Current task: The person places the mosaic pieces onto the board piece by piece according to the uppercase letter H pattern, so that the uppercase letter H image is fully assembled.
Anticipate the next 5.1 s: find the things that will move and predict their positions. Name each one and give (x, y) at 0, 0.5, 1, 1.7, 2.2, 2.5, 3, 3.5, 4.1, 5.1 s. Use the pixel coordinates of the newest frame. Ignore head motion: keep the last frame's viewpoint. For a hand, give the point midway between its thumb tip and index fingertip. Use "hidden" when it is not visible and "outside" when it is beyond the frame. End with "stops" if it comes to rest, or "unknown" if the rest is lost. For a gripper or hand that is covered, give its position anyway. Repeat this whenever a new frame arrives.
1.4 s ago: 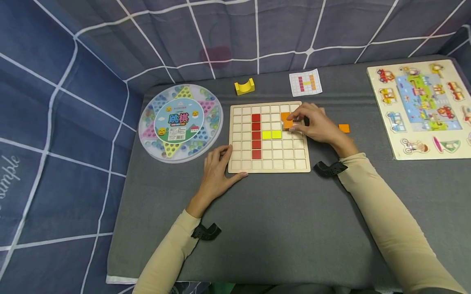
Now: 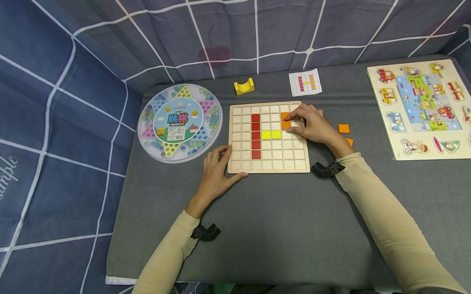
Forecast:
orange square mosaic tile: hidden hidden hidden (335, 137) (335, 135) (330, 131) (328, 129) stops
right hand: (286, 126) (286, 125) (296, 121) (336, 139) (336, 135) (331, 131) stops

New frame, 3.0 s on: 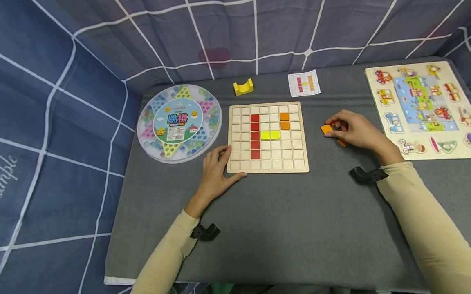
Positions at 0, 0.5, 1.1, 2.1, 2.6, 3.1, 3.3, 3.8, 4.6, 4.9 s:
orange square mosaic tile: (327, 129) (326, 129) (326, 129) (325, 129) (314, 125) (288, 133) stops
right hand: (328, 129) (330, 128) (330, 128) (330, 128) (318, 126) (291, 133) (289, 134) stops

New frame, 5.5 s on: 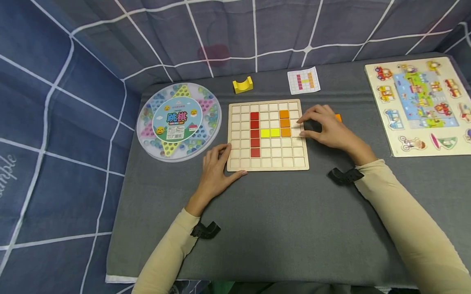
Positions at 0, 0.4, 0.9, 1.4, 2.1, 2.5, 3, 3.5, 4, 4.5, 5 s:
orange square mosaic tile: (338, 118) (334, 119) (335, 117) (331, 120) (329, 121) (329, 122) (329, 122) (327, 121) (309, 127) (290, 138) (286, 140)
right hand: (300, 129) (333, 125) (335, 118) (330, 118) (328, 120) (328, 120) (328, 120) (326, 119) (308, 127) (289, 140) (283, 142)

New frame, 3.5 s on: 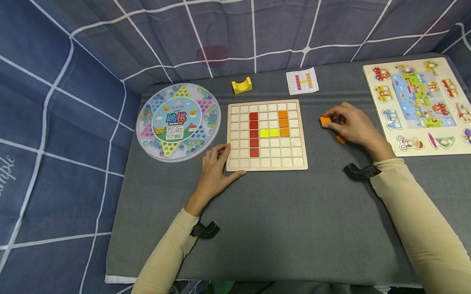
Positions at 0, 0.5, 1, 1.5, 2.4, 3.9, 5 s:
orange square mosaic tile: (325, 121) (308, 127) (289, 138) (285, 140) stops
right hand: (325, 119) (307, 127) (288, 140) (282, 142) (287, 142) (288, 141) (338, 137)

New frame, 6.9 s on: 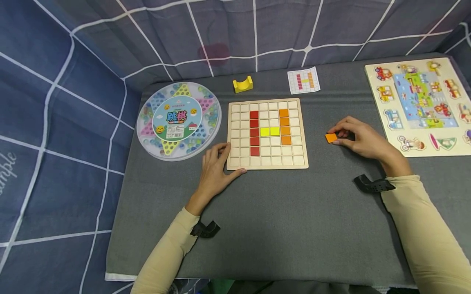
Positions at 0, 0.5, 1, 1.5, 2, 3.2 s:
orange square mosaic tile: (331, 137) (329, 136) (311, 138) (290, 148) (287, 150) (287, 151)
right hand: (334, 137) (332, 137) (314, 141) (291, 151) (288, 152) (287, 153)

